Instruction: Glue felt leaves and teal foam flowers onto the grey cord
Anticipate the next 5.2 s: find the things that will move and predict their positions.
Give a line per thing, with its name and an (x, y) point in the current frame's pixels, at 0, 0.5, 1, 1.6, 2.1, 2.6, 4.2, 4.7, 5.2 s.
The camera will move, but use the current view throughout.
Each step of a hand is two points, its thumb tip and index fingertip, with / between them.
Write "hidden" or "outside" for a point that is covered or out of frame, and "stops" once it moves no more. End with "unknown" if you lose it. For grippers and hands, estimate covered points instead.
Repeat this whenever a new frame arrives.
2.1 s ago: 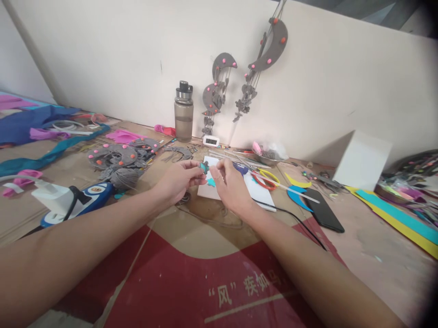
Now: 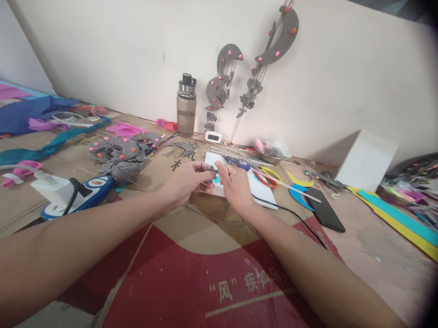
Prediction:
left hand: (220, 174)/(216, 176) (223, 176)/(219, 176) (214, 176)/(212, 178) (212, 172)/(209, 174) (213, 171)/(214, 171) (212, 169)/(208, 173) (211, 169)/(207, 171) (208, 175)/(210, 166) (201, 166)/(201, 167)
right hand: (218, 163)/(223, 183) (218, 161)/(221, 182) (220, 162)/(216, 182) (214, 170)/(213, 170) (218, 169)/(217, 171) (215, 167)/(219, 171) (212, 169)/(213, 168) (218, 169)/(218, 170) (216, 174)/(215, 176)

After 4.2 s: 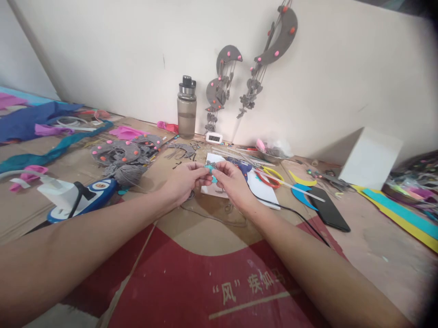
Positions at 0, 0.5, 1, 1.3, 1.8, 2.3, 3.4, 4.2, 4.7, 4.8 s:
grey felt leaf with teal flower: (211, 169) (215, 169) (212, 174) (211, 176) (210, 178) (208, 173) (212, 174) (209, 177) (204, 166) (201, 164)
left hand: (213, 170)/(209, 172) (209, 176)/(211, 168) (203, 167)/(202, 169) (204, 159)/(203, 172) (210, 177)/(211, 177) (208, 171)/(207, 170) (213, 172)/(211, 172) (213, 173)/(210, 176) (204, 164)/(202, 167) (202, 160)/(200, 164)
right hand: (214, 171)/(214, 169) (220, 170)/(219, 171) (218, 176)/(216, 177) (217, 177)/(215, 178) (216, 179)/(214, 177) (215, 174)/(213, 176) (218, 171)/(216, 174) (215, 174)/(213, 174) stops

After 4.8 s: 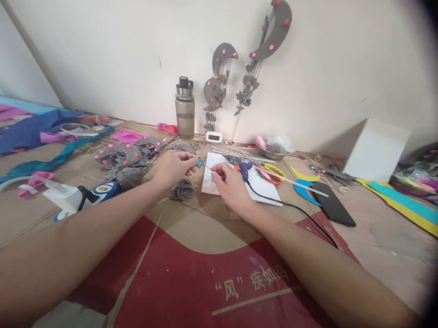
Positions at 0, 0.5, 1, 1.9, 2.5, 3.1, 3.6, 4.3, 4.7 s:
grey felt leaf with teal flower: (201, 163) (187, 149) (190, 150) (188, 151) (188, 152) (191, 154) stops
grey cord: (210, 216) (203, 164) (204, 182) (216, 184) (216, 184) (224, 188) stops
blue hot glue gun: (242, 164) (242, 164) (242, 164) (242, 164) (242, 164) (242, 164) (242, 163) (244, 146) (243, 151)
left hand: (201, 160)/(199, 164) (186, 148)/(183, 150) (187, 150)/(184, 151) (186, 148)/(185, 152) (187, 150)/(185, 155) (192, 152)/(189, 158) stops
right hand: (214, 173)/(211, 172) (215, 169)/(213, 175) (218, 198)/(224, 210) (244, 173)/(236, 168) (240, 192)/(236, 190) (248, 179)/(253, 173) (239, 175)/(245, 174) (237, 165)/(240, 157) (230, 167)/(230, 162)

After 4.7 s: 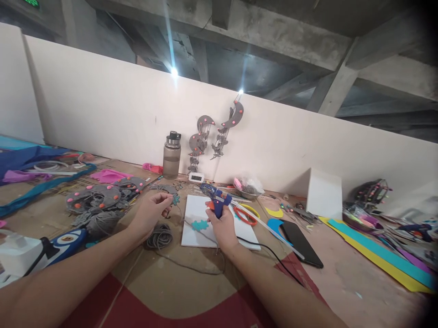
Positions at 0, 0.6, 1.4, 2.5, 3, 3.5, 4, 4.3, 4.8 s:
grey cord: (202, 234) (202, 234) (199, 233) (187, 266) stops
blue hot glue gun: (218, 197) (212, 201) (208, 206) (201, 210) stops
right hand: (208, 209)/(209, 205) (205, 214)/(204, 208) (204, 216)/(200, 213) (199, 220)/(197, 216) stops

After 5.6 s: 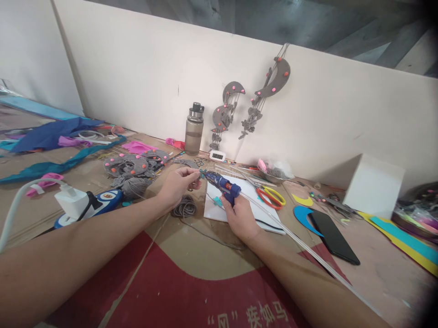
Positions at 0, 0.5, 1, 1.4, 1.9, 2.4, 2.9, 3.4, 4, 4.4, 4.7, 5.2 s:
grey felt leaf with teal flower: (202, 174) (202, 172) (201, 171) (203, 172) (211, 176) (215, 181) (216, 183) (217, 187) (217, 188) (216, 190) stops
grey cord: (209, 237) (208, 237) (219, 207) (221, 208) (211, 238) stops
blue hot glue gun: (227, 187) (228, 187) (235, 179) (236, 182) (225, 185) stops
left hand: (203, 173)/(200, 176) (202, 172)/(198, 173) (201, 172)/(196, 173) (203, 173)/(199, 174) (204, 182)/(208, 180) (206, 186)/(212, 186) (213, 183)/(211, 183) (217, 187)/(214, 187) (218, 188)/(216, 190) (215, 190)/(215, 192) stops
right hand: (223, 197)/(221, 193) (223, 196)/(222, 194) (230, 189)/(229, 187) (236, 188)/(238, 194) (223, 192)/(224, 179) (213, 194)/(222, 186) (222, 188)/(220, 192) (224, 187)/(222, 195) (225, 187)/(225, 194) (223, 188)/(225, 195) (222, 190)/(224, 196) (222, 190)/(224, 192)

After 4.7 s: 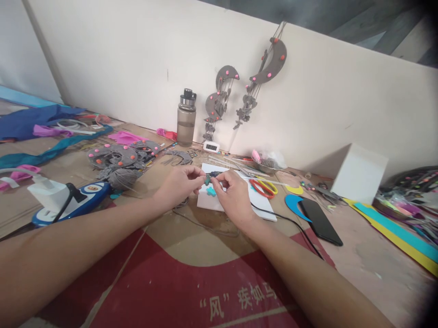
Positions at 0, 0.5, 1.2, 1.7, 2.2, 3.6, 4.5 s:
grey felt leaf with teal flower: (207, 179) (208, 181) (214, 178) (213, 180) (210, 184) (204, 191) (204, 190)
left hand: (207, 179)/(206, 182) (207, 181)/(206, 184) (198, 167)/(198, 171) (189, 162)/(182, 177) (194, 170)/(195, 172) (189, 173)/(185, 170) (199, 169)/(195, 168)
right hand: (214, 179)/(216, 186) (214, 180)/(217, 182) (219, 177)/(219, 182) (218, 179)/(217, 184) (215, 184)/(214, 187) (210, 193)/(209, 194) (210, 192)/(210, 194)

